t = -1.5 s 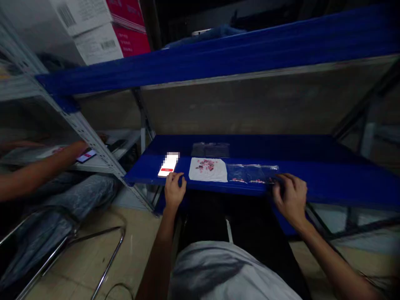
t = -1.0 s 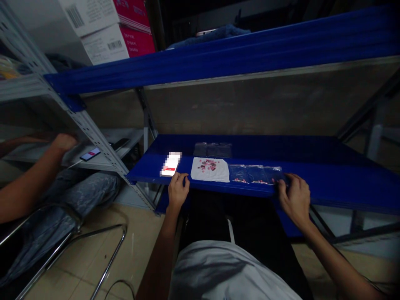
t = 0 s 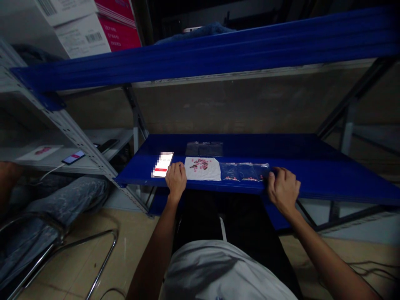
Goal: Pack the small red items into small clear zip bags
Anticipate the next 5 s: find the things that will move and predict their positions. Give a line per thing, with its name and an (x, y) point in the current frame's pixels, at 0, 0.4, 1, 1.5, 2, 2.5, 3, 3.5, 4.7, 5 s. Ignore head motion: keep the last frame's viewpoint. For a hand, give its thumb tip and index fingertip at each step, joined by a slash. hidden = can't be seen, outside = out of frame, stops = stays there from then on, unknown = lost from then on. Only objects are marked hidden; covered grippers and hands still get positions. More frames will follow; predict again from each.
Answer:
left hand: (181, 166)/(183, 164) (187, 167)/(185, 163) (187, 168)/(187, 163) (186, 168)/(186, 165) (185, 167)/(187, 167) (184, 167)/(186, 167) (184, 167)/(186, 168) (229, 165)/(228, 164) (212, 152)/(212, 150) (211, 149)/(212, 147)
right hand: (269, 174)/(273, 168) (272, 173)/(275, 167) (274, 173)/(275, 170) (273, 174)/(273, 171) (272, 174)/(271, 174) (271, 174)/(270, 175) (271, 174)/(270, 174) (261, 169)/(259, 168) (219, 153)/(224, 146) (224, 148)/(226, 147)

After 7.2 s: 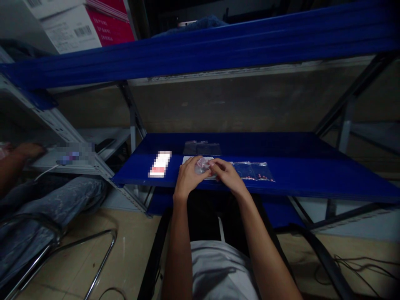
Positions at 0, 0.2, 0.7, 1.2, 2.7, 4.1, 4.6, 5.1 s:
small clear zip bag: (202, 167) (196, 166) (193, 167) stops
left hand: (209, 170)/(204, 157) (202, 170)/(197, 158) (199, 171)/(193, 160) (200, 170)/(194, 161) (201, 170)/(197, 161) (204, 171)/(200, 161) (201, 168)/(197, 161) (200, 167)/(196, 161)
right hand: (209, 163)/(207, 166) (211, 163)/(208, 163) (206, 167)/(203, 167) (207, 165)/(205, 167) (205, 161)/(202, 163) (198, 161)/(197, 164) (206, 165)/(202, 166) (206, 166)/(202, 167)

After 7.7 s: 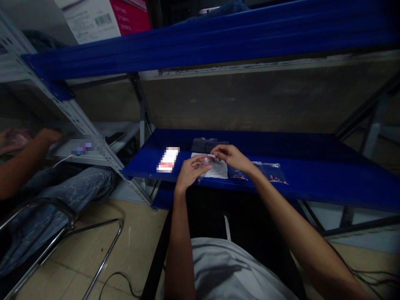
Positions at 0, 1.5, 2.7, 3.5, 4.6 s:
small clear zip bag: (204, 167) (202, 164) (215, 167) (219, 169) (239, 167)
left hand: (212, 167)/(209, 156) (211, 168)/(207, 156) (212, 156)/(210, 159) (219, 158)/(218, 161) (234, 158)/(231, 153)
right hand: (214, 155)/(210, 157) (206, 161)/(208, 170) (223, 161)/(223, 165) (224, 161)/(223, 165) (241, 168)/(241, 165)

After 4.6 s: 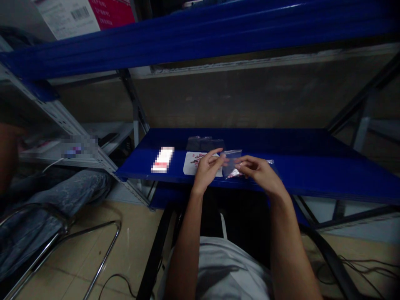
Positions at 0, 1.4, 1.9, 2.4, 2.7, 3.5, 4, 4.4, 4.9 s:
small clear zip bag: (214, 144) (214, 144) (208, 143) (211, 143) (213, 142) (208, 164) (205, 164) (200, 165) (197, 164)
left hand: (226, 156)/(224, 151) (205, 155)/(205, 152) (203, 149)/(204, 147) (200, 143)/(202, 142) (207, 144)/(205, 144) (207, 169)/(206, 157) (199, 168)/(196, 155) unknown
right hand: (234, 166)/(234, 163) (222, 146)/(222, 141) (211, 144)/(212, 136) unknown

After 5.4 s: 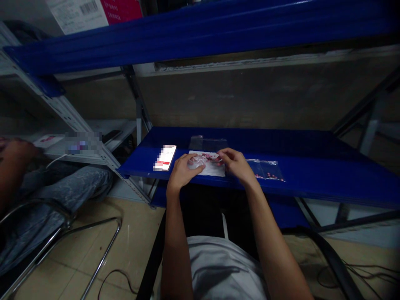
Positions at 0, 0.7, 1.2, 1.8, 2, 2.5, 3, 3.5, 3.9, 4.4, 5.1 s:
small clear zip bag: (198, 163) (186, 162) (189, 161) (198, 165) (200, 164) (202, 164) (195, 162) stops
left hand: (204, 166)/(200, 156) (195, 160)/(187, 154) (196, 160)/(190, 153) (208, 165)/(204, 156) (211, 167)/(207, 157) (212, 167)/(209, 157) (203, 162)/(197, 155) (206, 164)/(200, 156) (210, 166)/(207, 157) (207, 164)/(204, 157) (206, 164)/(203, 158)
right hand: (217, 153)/(215, 155) (216, 159)/(210, 159) (217, 157)/(213, 157) (210, 156)/(207, 159) (208, 159)/(206, 162) (210, 159)/(206, 161) (214, 159)/(211, 159) (215, 157)/(212, 158) (207, 158)/(205, 160) (215, 159)/(210, 160) (212, 158)/(209, 159)

